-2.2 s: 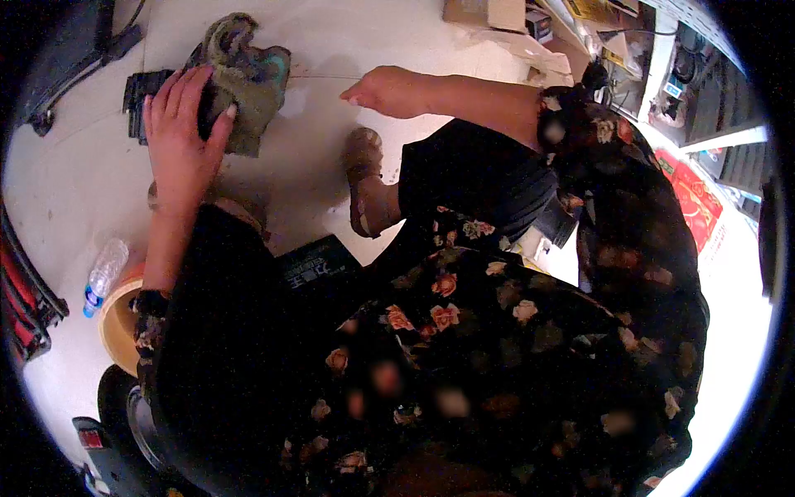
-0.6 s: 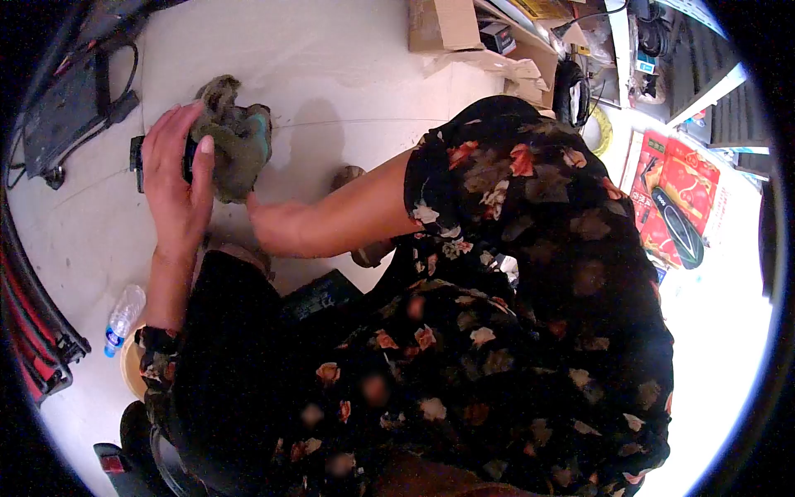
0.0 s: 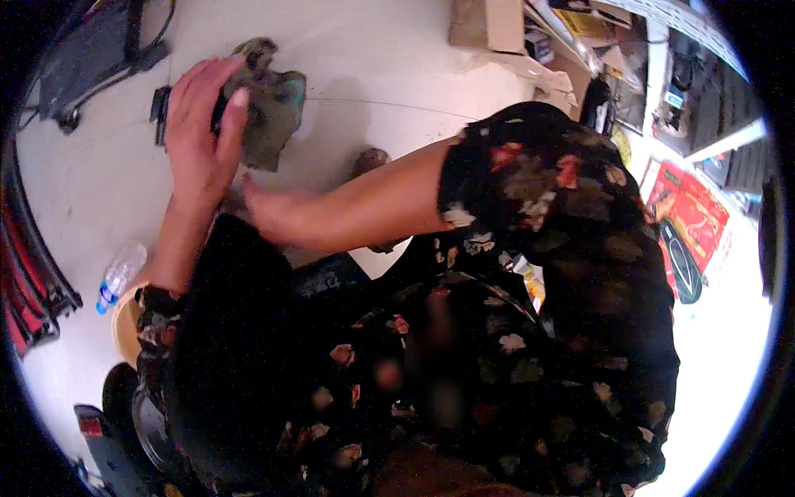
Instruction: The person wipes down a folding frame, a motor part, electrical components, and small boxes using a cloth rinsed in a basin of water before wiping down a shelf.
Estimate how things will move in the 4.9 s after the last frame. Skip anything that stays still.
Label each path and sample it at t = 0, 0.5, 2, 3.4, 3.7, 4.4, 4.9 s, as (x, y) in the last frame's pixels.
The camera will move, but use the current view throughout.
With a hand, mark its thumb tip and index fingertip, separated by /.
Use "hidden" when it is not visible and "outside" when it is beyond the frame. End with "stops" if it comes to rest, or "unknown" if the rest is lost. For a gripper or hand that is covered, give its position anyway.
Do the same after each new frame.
green cloth with teal stripe: (267, 107) (244, 122) (114, 202) (206, 169) (189, 179) (184, 173) (171, 180)
black motor part: (164, 114) (192, 124) (212, 120) outside outside outside outside
left hand: (237, 91)/(239, 61) (155, 117)/(149, 99) (93, 176)/(112, 152) (180, 152)/(205, 142) (167, 162)/(193, 149) (159, 161)/(183, 146) (145, 166)/(164, 150)
right hand: (290, 207)/(276, 195) (237, 139)/(216, 82) (221, 134)/(228, 101) outside outside (138, 19)/(149, 17) (114, 47)/(135, 38)

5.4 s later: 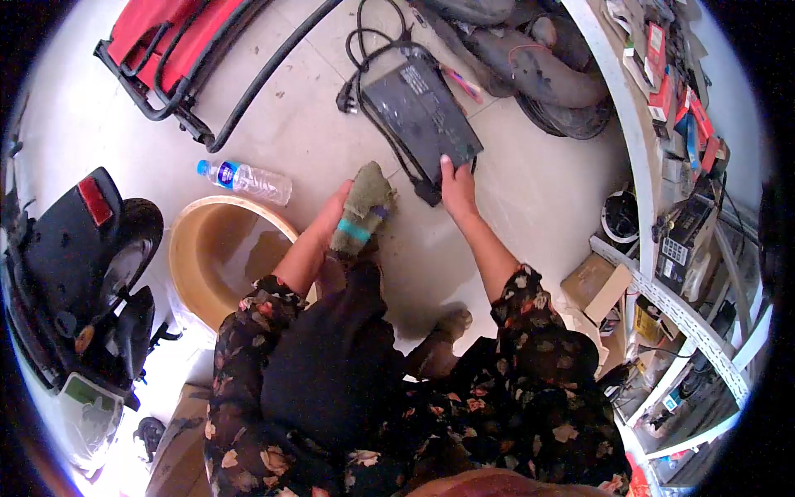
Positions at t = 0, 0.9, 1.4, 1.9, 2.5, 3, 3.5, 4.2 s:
green cloth with teal stripe: (361, 209) (366, 214) (363, 213) (389, 192) (501, 223) (503, 426) outside (544, 496)
black battery charger with cables: (422, 118) (436, 178) stops
ignition switch with colored wires: (455, 77) (448, 113) (490, 95) (478, 116) (485, 240) (603, 405) (492, 462) hidden
left hand: (357, 182)/(381, 189) (360, 186)/(383, 199) (359, 185)/(379, 196) (367, 170)/(383, 173) (497, 237)/(495, 193) (563, 439)/(553, 378) outside outside/(636, 451)
right hand: (444, 156)/(455, 160) (489, 110)/(477, 112) (537, 103)/(531, 104) (552, 147)/(539, 144) (488, 301)/(505, 270) (617, 405)/(610, 388) (530, 481)/(505, 470) (582, 471)/(573, 459)

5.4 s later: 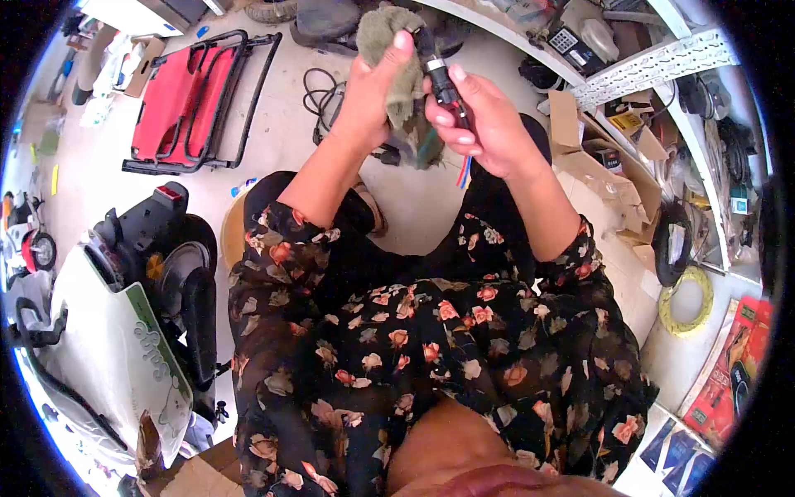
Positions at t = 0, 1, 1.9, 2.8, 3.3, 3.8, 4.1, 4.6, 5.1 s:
green cloth with teal stripe: (400, 77) (376, 93) (390, 95) (378, 93) (384, 114) (391, 107) (437, 140) (385, 93) (391, 88)
ignition switch with colored wires: (442, 84) (410, 78) (432, 47) (430, 44) (414, 63) (414, 77) (480, 69) (597, 94) (695, 31)
left hand: (410, 39)/(419, 47) (365, 38)/(388, 40) (371, 46)/(404, 43) (362, 39)/(394, 37) (378, 42)/(415, 45) (388, 48)/(415, 50) (447, 84)/(453, 85) (393, 47)/(395, 52) (398, 46)/(399, 52)
right hand: (458, 66)/(431, 92) (418, 64)/(405, 66) (452, 6)/(421, 18) (448, 11)/(412, 10) (424, 20)/(393, 26) (437, 43)/(411, 52) (513, 35)/(476, 38) (604, 80)/(595, 77) (692, 33)/(698, 35)

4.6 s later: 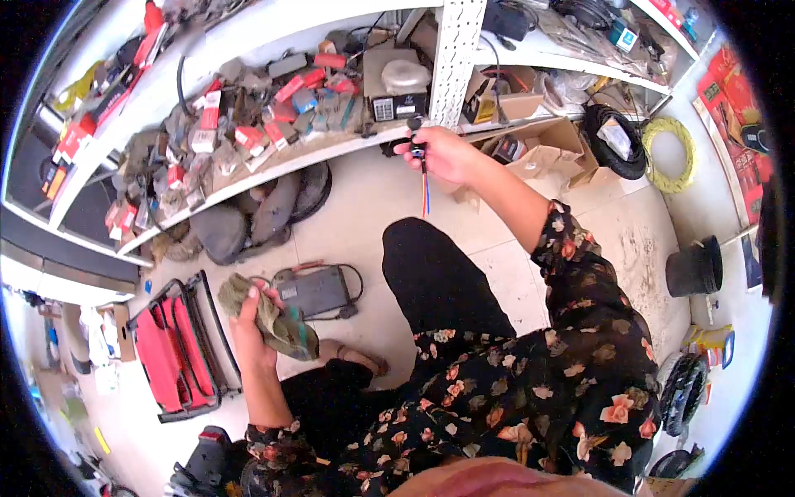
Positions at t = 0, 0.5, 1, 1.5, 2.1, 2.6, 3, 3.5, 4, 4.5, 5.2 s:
green cloth with teal stripe: (276, 318) (280, 305) (282, 297) (277, 293) (273, 282) (322, 256) (346, 239) (337, 261) (295, 235) (287, 237) (293, 231)
ignition switch with colored wires: (419, 152) outside outside hidden hidden hidden hidden hidden hidden hidden hidden
white part in clear plastic bag: (405, 75) (405, 75) (405, 75) (405, 75) (405, 75) (405, 75) (405, 75) (405, 75) (405, 75) (398, 73) (405, 51)
left hand: (254, 289)/(261, 284) (261, 275)/(267, 272) (268, 269)/(275, 266) (267, 269)/(271, 265) (244, 266)/(259, 255) (154, 361)/(156, 332) outside outside (276, 259)/(272, 250) (273, 228)/(282, 226) (274, 226)/(283, 225)
right hand: (413, 135)/(406, 141) outside outside outside (308, 291)/(285, 267) (332, 239)/(319, 250) (352, 221)/(343, 233) (340, 244)/(332, 252) (313, 243)/(305, 223) (386, 86)/(395, 53) (401, 47)/(401, 44)

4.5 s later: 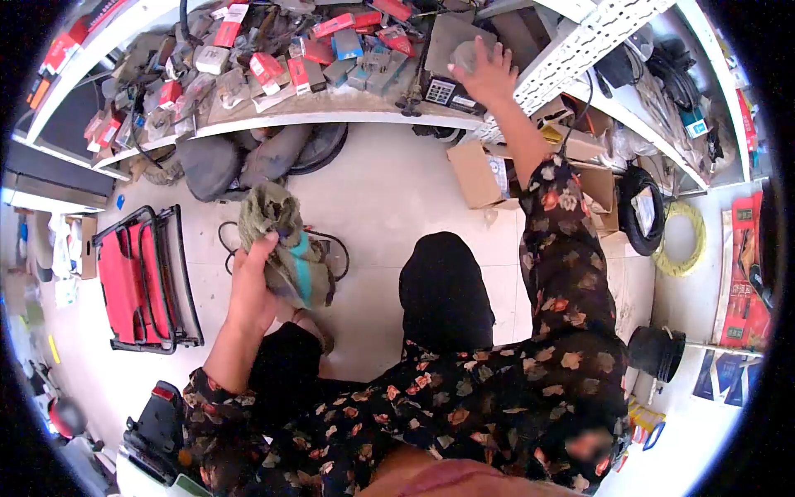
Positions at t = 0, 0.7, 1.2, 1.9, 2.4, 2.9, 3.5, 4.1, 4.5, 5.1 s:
green cloth with teal stripe: (286, 245) (294, 233) (297, 232) (307, 208) (387, 183) (359, 101) (362, 96) (353, 105) (341, 132) (286, 227)
white part in clear plastic bag: (471, 56) (486, 33) (460, 35) (476, 39) stops
left hand: (271, 233)/(281, 223) (272, 225)/(282, 217) (284, 227)/(293, 215) (289, 211)/(299, 207) (277, 214)/(291, 209) (262, 221)/(273, 215) (251, 238)/(263, 231) (274, 234)/(285, 229) (270, 230)/(283, 223) (283, 227)/(292, 223)
right hand: (455, 68)/(482, 35) (488, 30)/(489, 26) (451, 42)/(466, 24) (307, 222)/(300, 177) (387, 166)/(388, 162) (359, 114)/(363, 96) (372, 110)/(372, 101) (358, 109)/(357, 102) (346, 133)/(347, 121) (378, 71)/(384, 48)

